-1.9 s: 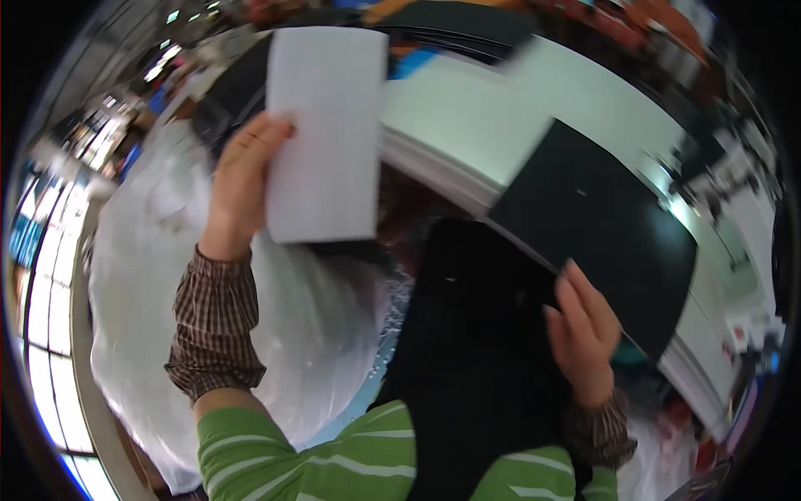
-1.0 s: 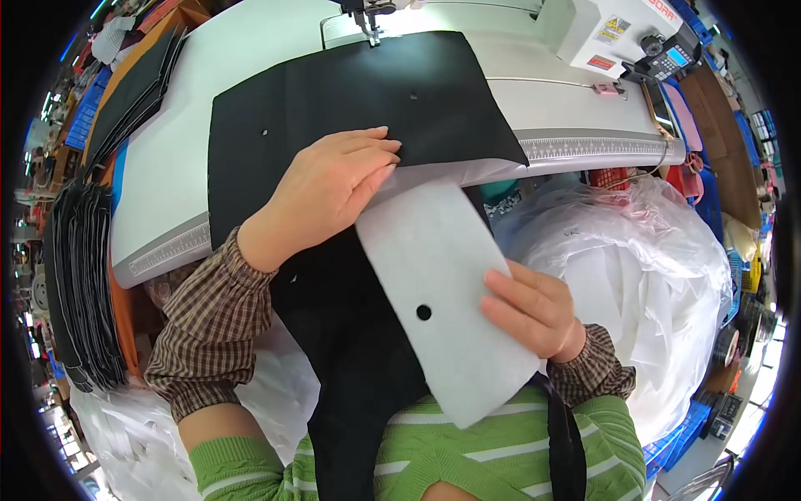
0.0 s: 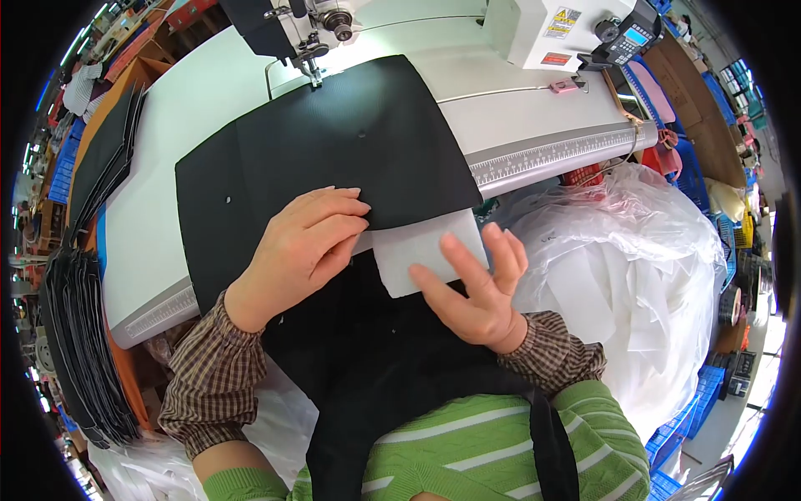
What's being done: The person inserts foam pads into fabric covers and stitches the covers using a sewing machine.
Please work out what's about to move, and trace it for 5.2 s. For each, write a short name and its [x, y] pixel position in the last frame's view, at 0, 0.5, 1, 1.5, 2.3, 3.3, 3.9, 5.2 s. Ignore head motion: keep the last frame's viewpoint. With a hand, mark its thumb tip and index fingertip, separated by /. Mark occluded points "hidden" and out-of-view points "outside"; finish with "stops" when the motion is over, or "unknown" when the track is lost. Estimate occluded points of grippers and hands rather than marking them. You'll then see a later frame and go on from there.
white foam pad: [425, 244] [397, 244] hidden hidden hidden hidden hidden hidden
black fabric cover: [323, 165] [317, 167] [316, 168] [299, 173] [295, 193] [292, 158] [280, 124] [239, 79]
left hand: [344, 236]/[359, 226] [341, 238]/[358, 229] [344, 236]/[357, 228] [339, 233]/[349, 217] [321, 148]/[322, 117] [336, 223]/[336, 190] [317, 186]/[322, 158] [303, 97]/[303, 86]
right hand: [429, 257]/[421, 243] [417, 238]/[416, 236] [414, 212]/[426, 225] [430, 231]/[440, 232] [377, 202]/[354, 194] [386, 214]/[361, 206] [369, 186]/[341, 176] [351, 122]/[343, 117]

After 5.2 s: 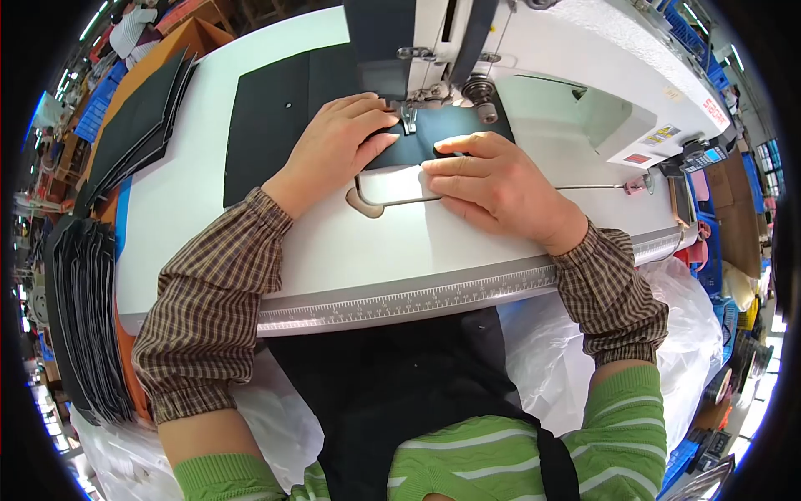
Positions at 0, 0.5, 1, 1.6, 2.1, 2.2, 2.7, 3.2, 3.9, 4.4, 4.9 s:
black fabric cover: [323, 98] [312, 73] [308, 78] [337, 273] [382, 257] [383, 258] [375, 259] [358, 250] [381, 239] [378, 234] [373, 208]
left hand: [390, 138]/[391, 123] [376, 108]/[375, 100] [381, 110]/[376, 102] [379, 218]/[365, 215] [426, 190]/[448, 183] [421, 190]/[443, 181] [418, 184]/[429, 174] [413, 169]/[418, 157] [416, 189]/[426, 170] [419, 195]/[426, 178] [412, 184]/[424, 166]
right hand: [445, 193]/[435, 183] [449, 186]/[444, 178] [453, 144]/[445, 124] [461, 200]/[455, 174] [464, 230]/[453, 213] [462, 228]/[452, 211] [442, 232]/[444, 225] [438, 206]/[441, 201] [460, 206]/[466, 205] [456, 234]/[444, 213] [452, 239]/[445, 213]

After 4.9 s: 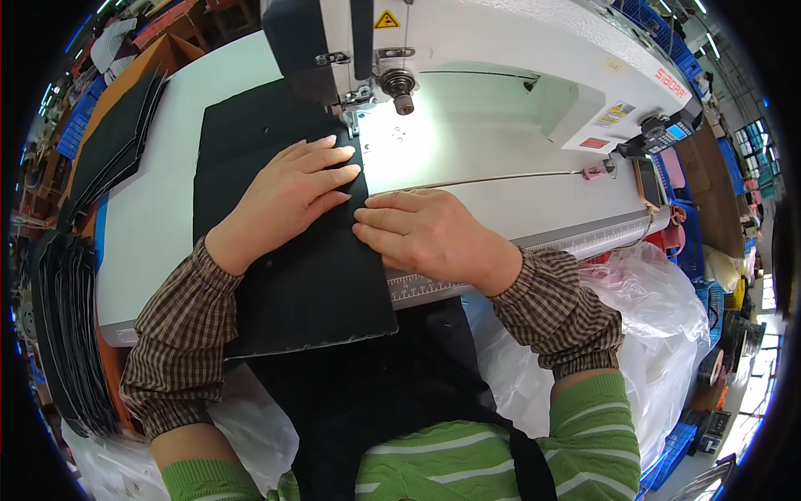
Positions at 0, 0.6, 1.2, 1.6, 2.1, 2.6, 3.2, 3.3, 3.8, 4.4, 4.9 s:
black fabric cover: [294, 225] [281, 174] [265, 148] [253, 131] [248, 103] [241, 92] [282, 90] [276, 80] [98, 108] [93, 134] [93, 134]
left hand: [335, 195]/[347, 176] [340, 205]/[351, 184] [340, 205]/[349, 180] [322, 193]/[329, 176] [319, 145]/[321, 134] [316, 130]/[316, 123] [208, 80]/[203, 66] [219, 42]/[217, 32] [58, 131]/[52, 129] unknown
right hand: [373, 250]/[362, 226] [379, 254]/[363, 226] [365, 242]/[357, 217] [359, 239]/[343, 204] [360, 236]/[345, 201] [362, 233]/[342, 198] [395, 280]/[387, 245] [394, 280]/[386, 246] [416, 261]/[403, 234] [419, 260]/[396, 236] [362, 277]/[333, 259]

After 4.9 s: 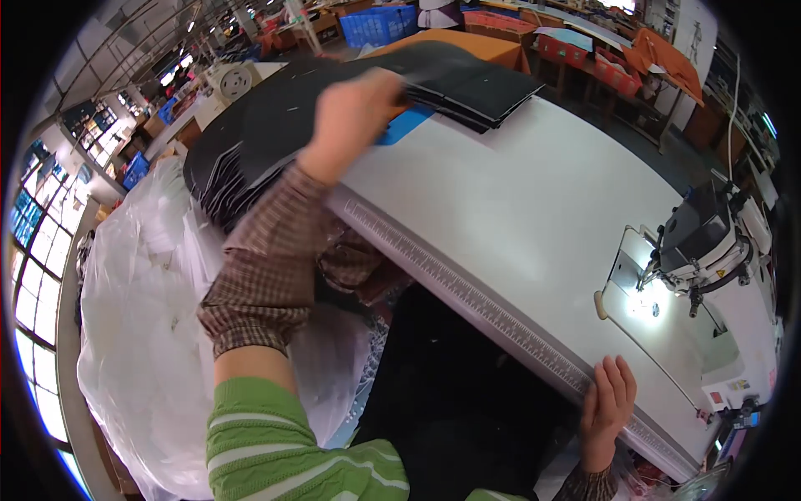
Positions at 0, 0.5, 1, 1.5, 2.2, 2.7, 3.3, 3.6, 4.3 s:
white foam pad: hidden hidden hidden [329, 238] [475, 297] [475, 344] [468, 345] [478, 346] [431, 394]
black fabric cover: [294, 106] [464, 237] [471, 242] [489, 249] [489, 249] [489, 249] [489, 249] [497, 239] [490, 254]
left hand: [388, 96]/[397, 86] [449, 312]/[446, 301] [200, 257]/[194, 260] [263, 183]/[272, 168] [471, 271]/[508, 224] [460, 306]/[477, 264] [441, 360]/[456, 342] [410, 275]/[427, 250] [414, 273]/[434, 251]
right hand: [591, 389]/[595, 367] [539, 290]/[533, 280] [546, 290]/[541, 283] [499, 328]/[488, 308] [492, 373]/[487, 356] [489, 365]/[483, 351] [488, 368]/[483, 346] [509, 373]/[512, 344] [464, 398]/[452, 381]

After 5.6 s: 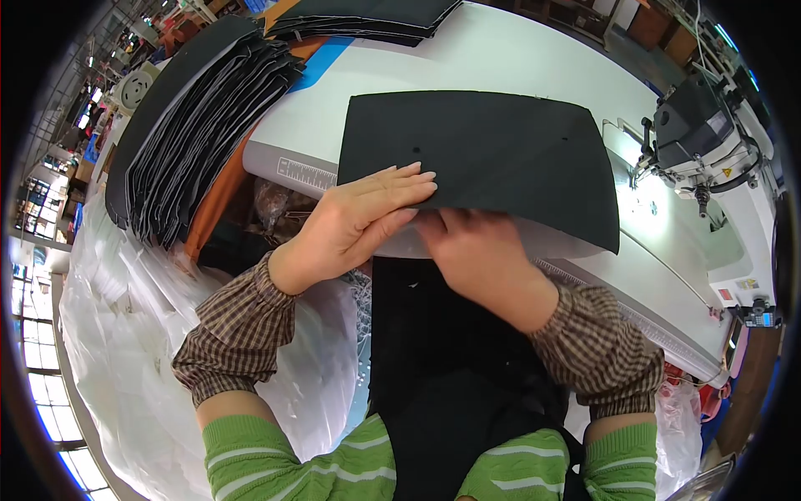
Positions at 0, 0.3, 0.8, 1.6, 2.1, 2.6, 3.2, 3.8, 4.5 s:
black fabric cover: [478, 157] [480, 151] [488, 145] [487, 141] [491, 147] [488, 131] [499, 132] [624, 292] [632, 283]
left hand: [408, 218]/[430, 189] [405, 215]/[429, 197] [413, 130]/[421, 119] [415, 111]/[423, 101] [426, 116]/[422, 104] [410, 113]/[416, 99] [414, 128]/[414, 107] [604, 257]/[618, 229] [621, 251]/[629, 220]
right hand: [427, 235]/[426, 203] [425, 217]/[414, 190] [441, 198]/[443, 157] [467, 181]/[465, 156] [444, 217]/[441, 198] [422, 162]/[411, 143] [434, 212]/[428, 188] [641, 241]/[653, 223] [650, 226]/[643, 204]

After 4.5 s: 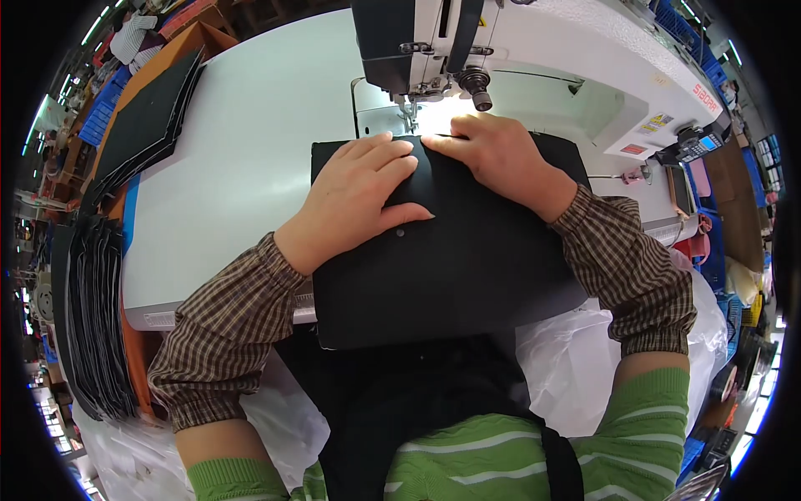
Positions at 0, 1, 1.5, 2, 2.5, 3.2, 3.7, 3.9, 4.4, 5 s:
black fabric cover: [448, 238] [456, 218] [460, 225] [464, 224] [484, 199] [462, 209] [435, 212] [444, 204] [450, 189] [464, 194]
left hand: [422, 207]/[410, 169] [427, 179]/[407, 146] [431, 185]/[413, 151] [431, 182]/[416, 148] [446, 294]/[451, 265] [423, 294]/[431, 281] [387, 301]/[400, 280] [392, 297]/[405, 277] [410, 284]/[421, 261] [414, 284]/[435, 258]
right hand: [456, 150]/[428, 135] [455, 127]/[445, 119] [467, 101]/[475, 104] [459, 204]/[471, 188] [478, 262]/[468, 252] [473, 273]/[442, 259] [449, 285]/[424, 272] [459, 278]/[434, 267] [466, 268]/[444, 258] [472, 266]/[454, 249]

